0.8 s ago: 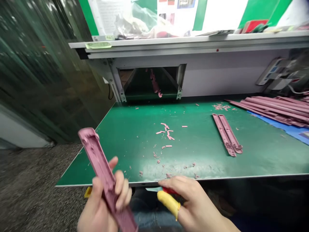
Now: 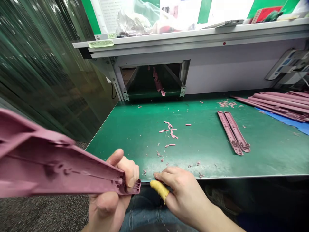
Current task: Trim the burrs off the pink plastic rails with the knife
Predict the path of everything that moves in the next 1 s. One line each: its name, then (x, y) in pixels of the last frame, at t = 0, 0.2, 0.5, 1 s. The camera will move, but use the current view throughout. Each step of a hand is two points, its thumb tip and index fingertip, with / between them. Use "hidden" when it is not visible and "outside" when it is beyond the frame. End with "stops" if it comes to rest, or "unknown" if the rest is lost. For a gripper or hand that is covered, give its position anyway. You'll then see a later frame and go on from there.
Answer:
red-handled trimming knife: (157, 180) (167, 173) (166, 183) (183, 174)
pink plastic rail: (72, 171) (79, 148) (111, 150) (134, 154)
left hand: (103, 197)/(118, 151) (88, 168)/(108, 139) (102, 142)/(116, 128) (142, 158)/(126, 134)
right hand: (158, 182)/(154, 184) (159, 183)/(156, 182) (150, 180)/(150, 191) (155, 177)/(159, 182)

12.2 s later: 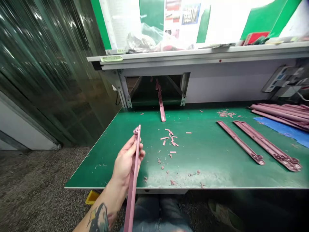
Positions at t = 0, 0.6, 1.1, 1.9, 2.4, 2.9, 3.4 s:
red-handled trimming knife: hidden (168, 205) outside (169, 183) (188, 182) (162, 189) (168, 195)
pink plastic rail: (134, 179) (157, 223) (142, 201) (108, 151) (133, 170) (126, 157) (111, 205)
left hand: (140, 144)/(139, 135) (157, 218)/(153, 186) unknown
right hand: outside/(151, 214) (159, 220)/(175, 213) outside (168, 194)/(164, 194) (169, 193)/(167, 197) (158, 196)/(171, 192) (167, 199)/(174, 197)

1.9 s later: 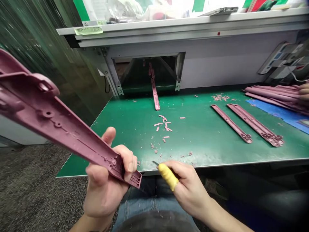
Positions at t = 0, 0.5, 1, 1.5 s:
red-handled trimming knife: (159, 166) (177, 163) (153, 171) (157, 176)
pink plastic rail: (72, 132) (120, 155) (111, 143) (95, 190)
left hand: (94, 165)/(113, 130) (140, 171)/(153, 153) (129, 169)/(155, 163) (134, 186)/(146, 163)
right hand: (158, 175)/(154, 175) (157, 174)/(156, 178) (147, 177)/(162, 174) (155, 180)/(164, 178)

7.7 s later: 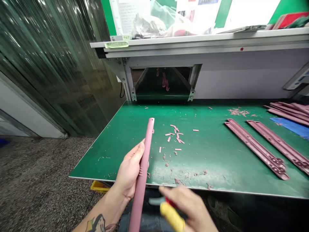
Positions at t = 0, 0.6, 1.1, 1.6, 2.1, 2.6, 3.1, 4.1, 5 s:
red-handled trimming knife: (163, 202) (173, 156) (178, 155) (188, 151) (171, 150) outside (167, 164) (172, 157) (168, 203)
pink plastic rail: (143, 174) (158, 175) (163, 174) (156, 173) (163, 176) (148, 192) (144, 182) (159, 178) (121, 170)
left hand: (145, 143)/(149, 142) (162, 156)/(163, 151) (164, 162)/(166, 162) (163, 167)/(164, 162) (168, 170)/(167, 162) (157, 153)/(157, 145) (149, 153)/(151, 147) (159, 174)/(161, 166) (141, 195)/(131, 155)
right hand: (161, 212)/(155, 196) (178, 163)/(173, 154) (183, 162)/(179, 151) (184, 155)/(177, 151) (166, 157)/(179, 159) outside (168, 172)/(160, 166) (167, 162)/(165, 164) (154, 206)/(150, 205)

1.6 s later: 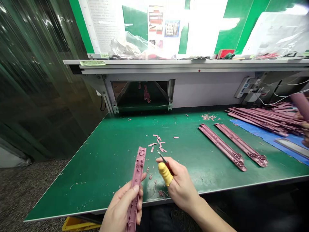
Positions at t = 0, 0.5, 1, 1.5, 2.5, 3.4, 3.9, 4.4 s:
red-handled trimming knife: (165, 161) (150, 163) outside (146, 179) (149, 171) (152, 221) outside (160, 192)
pink plastic rail: (136, 190) (141, 193) (127, 214) (124, 204) (137, 195) (83, 201) (73, 174) (105, 194)
left hand: (142, 183)/(144, 177) (145, 186)/(146, 177) (137, 168)/(138, 160) (129, 170)/(131, 163) (137, 192)/(141, 181) (103, 223)/(99, 181) (59, 166)/(72, 146) (116, 213)/(137, 194)
right hand: (160, 167)/(156, 163) (145, 172)/(158, 171) outside (147, 187)/(140, 182) (143, 177)/(144, 179) (137, 229)/(132, 229) outside/(129, 225) (154, 207)/(150, 208)

